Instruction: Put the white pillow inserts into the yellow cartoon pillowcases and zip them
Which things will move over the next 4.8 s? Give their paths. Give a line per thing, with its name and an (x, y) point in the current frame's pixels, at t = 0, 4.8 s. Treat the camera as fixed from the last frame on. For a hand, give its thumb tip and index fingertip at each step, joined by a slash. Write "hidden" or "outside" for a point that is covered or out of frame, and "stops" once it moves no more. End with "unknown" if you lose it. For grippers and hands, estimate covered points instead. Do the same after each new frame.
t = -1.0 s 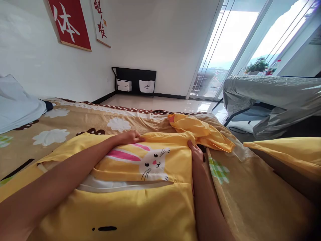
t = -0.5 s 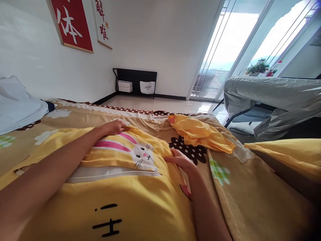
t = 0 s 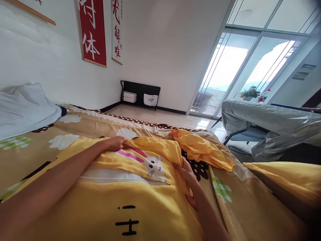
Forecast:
yellow rabbit pillowcase: (118, 184) (114, 169)
right hand: (172, 165)/(173, 158) (185, 206)/(180, 215)

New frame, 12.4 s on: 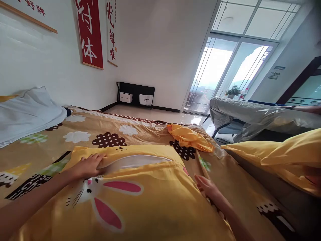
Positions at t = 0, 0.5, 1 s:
yellow rabbit pillowcase: (133, 194) (123, 180) (119, 194)
white pillow insert: (135, 161) (125, 146) (122, 156)
left hand: (106, 169)/(108, 157) (86, 137)/(89, 136) unknown
right hand: (191, 175)/(191, 178) (181, 177)/(178, 174) (177, 177)/(177, 174)

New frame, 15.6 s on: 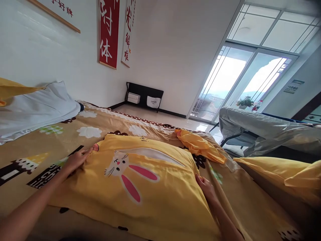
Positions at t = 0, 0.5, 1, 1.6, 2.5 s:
yellow rabbit pillowcase: (140, 181) (145, 182) (144, 185) (144, 184) (145, 187)
white pillow insert: (148, 155) (152, 155) (149, 156) (150, 155) (152, 161)
left hand: (92, 150)/(88, 159) (93, 173)/(86, 175) (60, 182)/(61, 182) (142, 156)/(147, 142) (118, 153)/(124, 149)
right hand: (197, 176)/(197, 185) (217, 213)/(218, 220) (222, 226)/(226, 238) (161, 156)/(161, 147) (191, 170)/(183, 157)

